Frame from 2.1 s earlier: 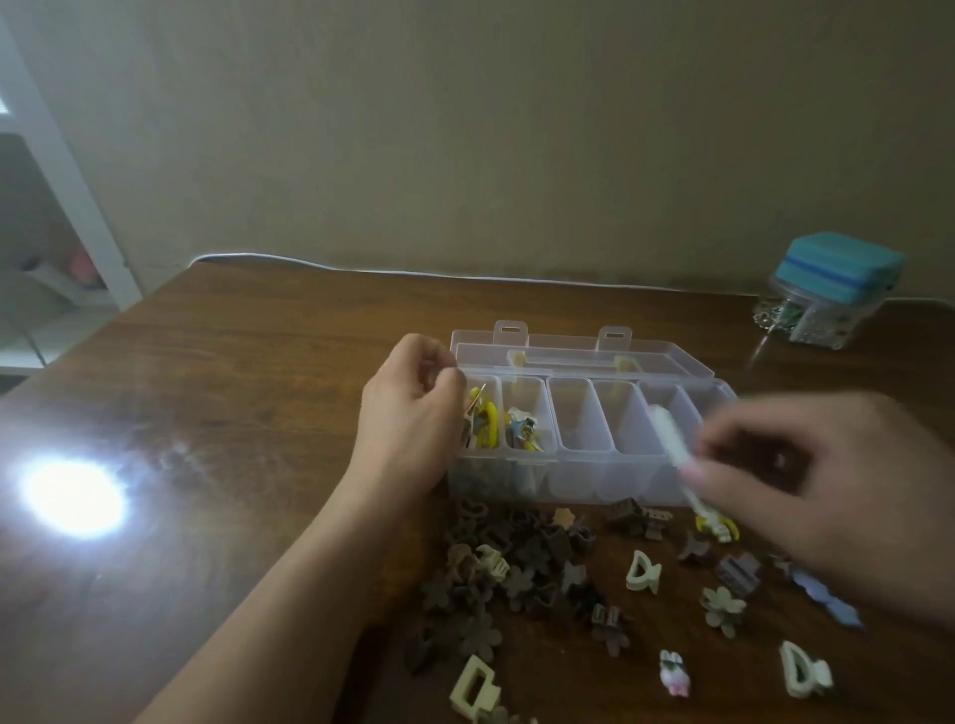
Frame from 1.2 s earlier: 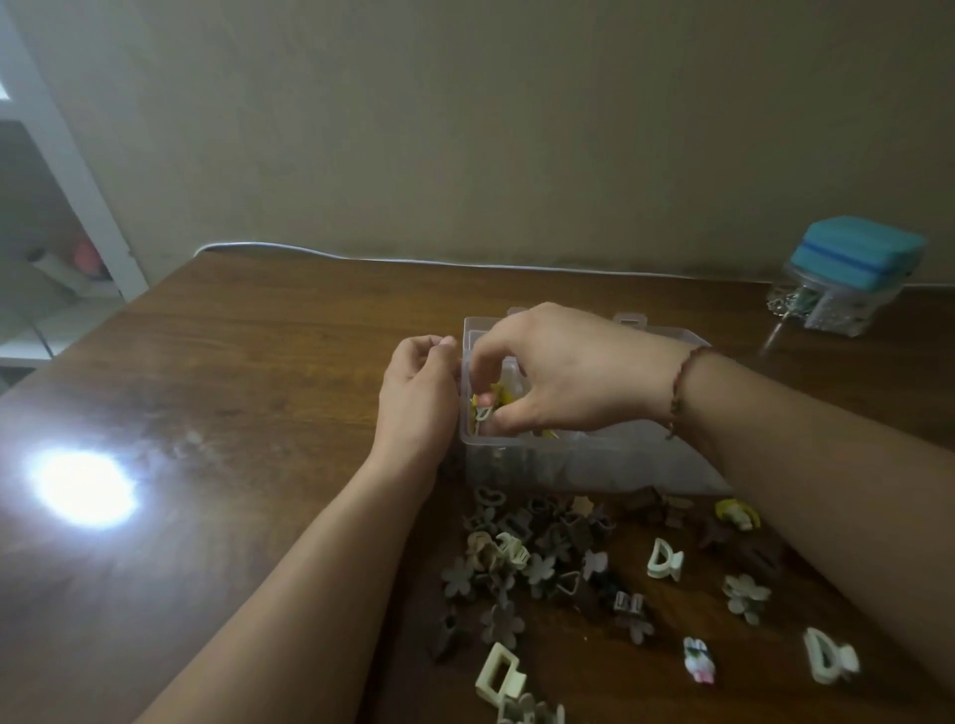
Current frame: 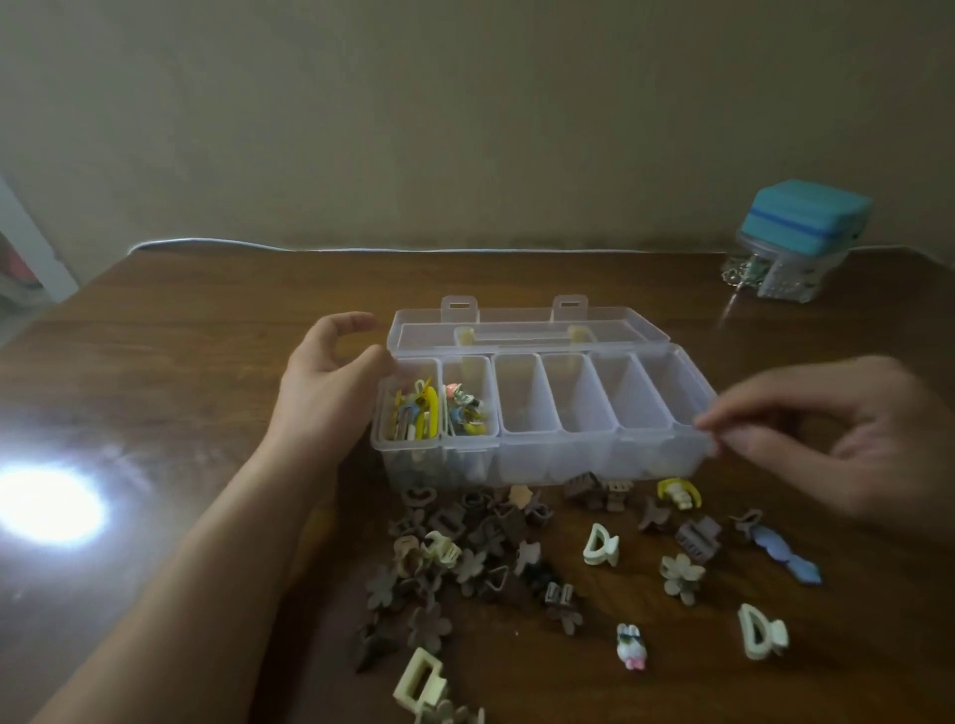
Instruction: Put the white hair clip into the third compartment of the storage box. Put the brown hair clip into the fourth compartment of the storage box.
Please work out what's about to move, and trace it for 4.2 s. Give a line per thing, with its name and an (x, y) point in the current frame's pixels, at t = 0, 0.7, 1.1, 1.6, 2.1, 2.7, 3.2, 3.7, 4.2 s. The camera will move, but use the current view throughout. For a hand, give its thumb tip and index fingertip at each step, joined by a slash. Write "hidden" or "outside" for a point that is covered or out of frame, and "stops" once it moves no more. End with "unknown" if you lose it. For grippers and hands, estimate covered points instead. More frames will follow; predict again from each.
yellow hair clip: (679, 491) (679, 491) (684, 507) (527, 362) (464, 378) stops
blue hair clip: (786, 554) (786, 554) (786, 554) (786, 554) (786, 554) (822, 576) (609, 418) (468, 410) (477, 416)
left hand: (386, 356)/(380, 313) (379, 359)/(392, 326) (381, 355)/(390, 322) (381, 351)/(388, 318) (385, 356)/(383, 324) (413, 368)/(399, 323) (388, 360)/(388, 320) (386, 357)/(388, 318) (398, 357)/(393, 317)
right hand: (716, 441)/(678, 429) (659, 515)/(624, 468) (678, 536)/(647, 517) (511, 384)/(496, 358) (734, 372)/(713, 365) (752, 574)/(692, 503) (619, 405)/(602, 384) (470, 385)/(438, 377) (579, 603)/(533, 528)

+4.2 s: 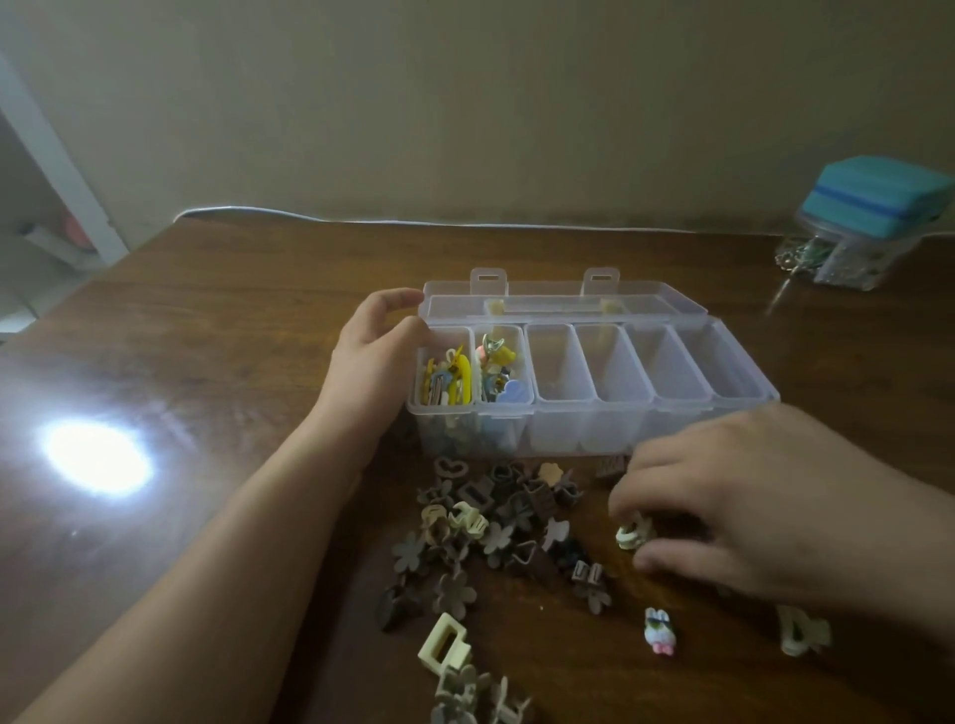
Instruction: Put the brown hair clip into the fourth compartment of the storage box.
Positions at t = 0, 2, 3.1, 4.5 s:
left hand: (431, 329)/(427, 288) (424, 326)/(425, 289) (418, 327)/(410, 282) (408, 328)/(422, 295)
right hand: (611, 584)/(564, 506) (622, 665)/(601, 609) (610, 509)/(508, 461) (564, 510)/(545, 481)

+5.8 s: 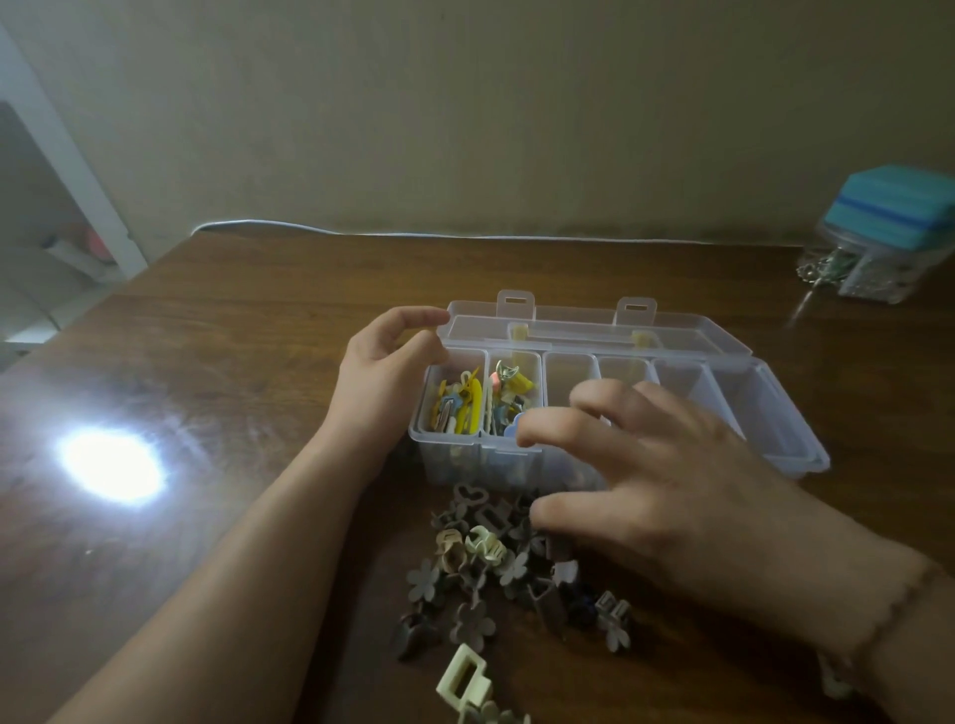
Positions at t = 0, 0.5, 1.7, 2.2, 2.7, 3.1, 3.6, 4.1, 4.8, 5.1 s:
mauve rectangular claw clip: hidden hidden hidden hidden hidden (755, 562) (756, 556) (673, 478) (572, 423) (572, 423)
right hand: (563, 519)/(540, 510) (592, 407)/(577, 401) (574, 499)/(578, 483) (578, 508)/(558, 496) (550, 532)/(538, 499) (584, 395)/(574, 400) (682, 540)/(641, 471) (673, 489)/(651, 464) (575, 550)/(511, 529) (577, 563)/(509, 516)

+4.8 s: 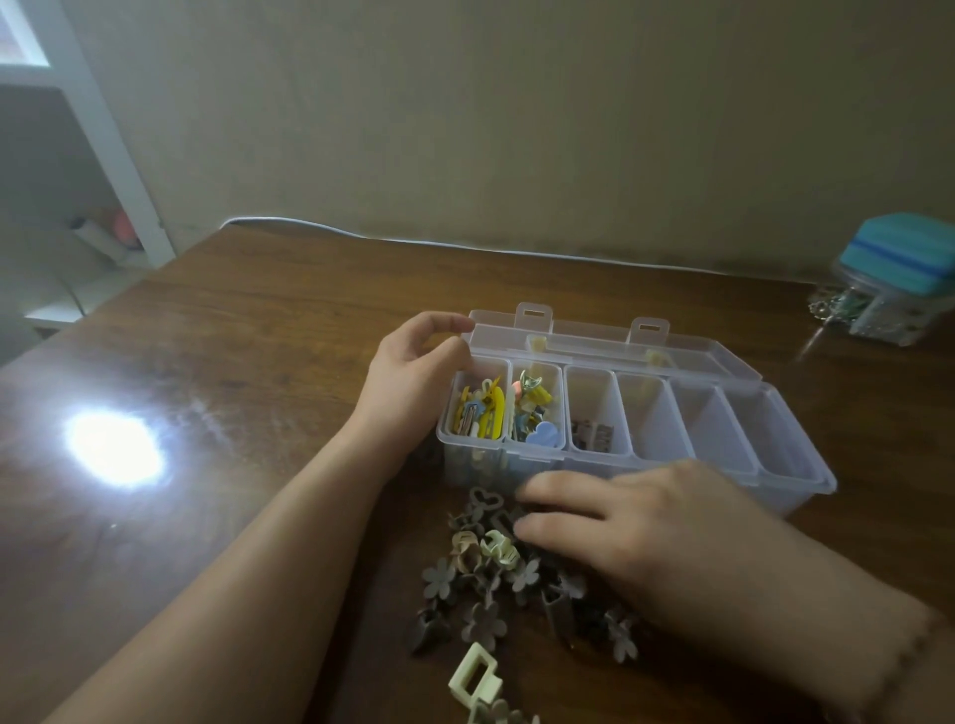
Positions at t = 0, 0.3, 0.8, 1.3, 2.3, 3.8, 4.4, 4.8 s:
clear plastic storage box: (624, 415) (625, 415) (620, 415) (625, 415) (627, 417) (587, 407) stops
dark brown claw clip: hidden hidden (510, 523) (510, 523) (510, 523) (510, 523) (515, 521) (597, 457)
left hand: (461, 353)/(477, 320) (459, 352)/(478, 321) (460, 355)/(477, 323) (461, 356)/(479, 323) (460, 352)/(477, 320) (431, 351)/(441, 313) stops
right hand: (585, 561)/(525, 536) (586, 574)/(524, 523) (624, 382)/(610, 370) (531, 672)/(540, 617) (537, 601)/(512, 519) (555, 601)/(533, 534) (540, 598)/(489, 524) (594, 470)/(587, 431)

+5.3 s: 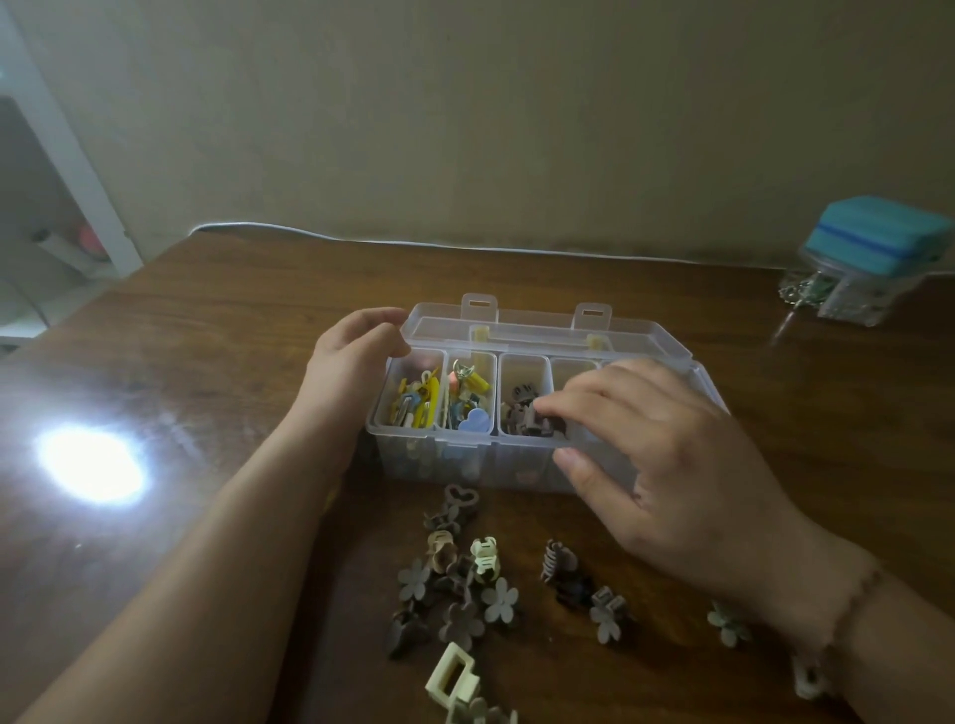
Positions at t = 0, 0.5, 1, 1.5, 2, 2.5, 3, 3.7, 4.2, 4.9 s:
brown heart claw clip: (461, 496) (461, 496) (450, 502) (593, 393) hidden hidden hidden hidden hidden hidden
small gray-brown claw clip: (443, 519) (443, 519) (443, 519) (443, 519) (443, 519) (507, 478) hidden hidden hidden hidden
brown flower claw clip: (461, 622) (461, 622) (461, 622) (461, 622) (461, 622) (461, 622) (461, 622) (483, 528) (571, 432) hidden
taupe claw clip: hidden hidden hidden (455, 578) (455, 578) (455, 578) (455, 578) (455, 578) (455, 578) (588, 385)
right hand: (562, 448)/(540, 402) (586, 406)/(598, 415) (523, 563)/(426, 493) (589, 415)/(588, 386) (497, 513)/(441, 486) (546, 486)/(525, 469) (550, 464)/(532, 439) (499, 533)/(483, 513) (584, 432)/(573, 409) (593, 402)/(586, 373)

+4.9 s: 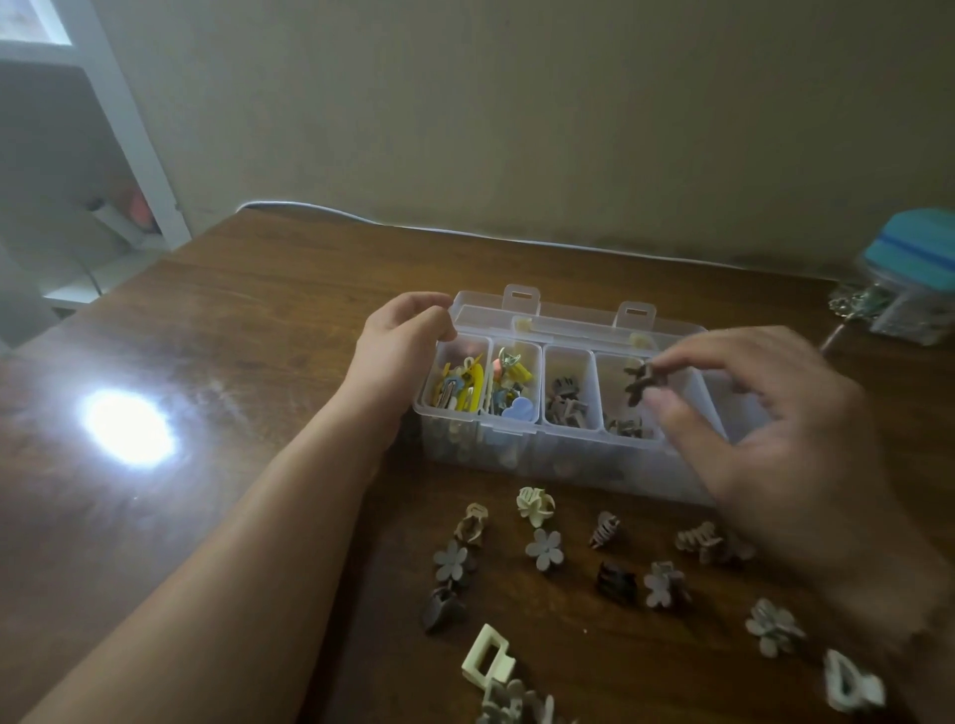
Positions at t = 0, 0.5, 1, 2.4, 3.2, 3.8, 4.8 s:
taupe claw clip: (643, 381) (628, 399) (614, 417) hidden hidden hidden hidden
gray flower claw clip: (451, 561) (451, 561) hidden (523, 498) hidden hidden hidden
right hand: (648, 398)/(638, 369) (610, 432)/(606, 427) (492, 571)/(433, 560) (535, 561)/(509, 508) (504, 652)/(496, 686) (576, 661)/(556, 646) (622, 461)/(587, 399)

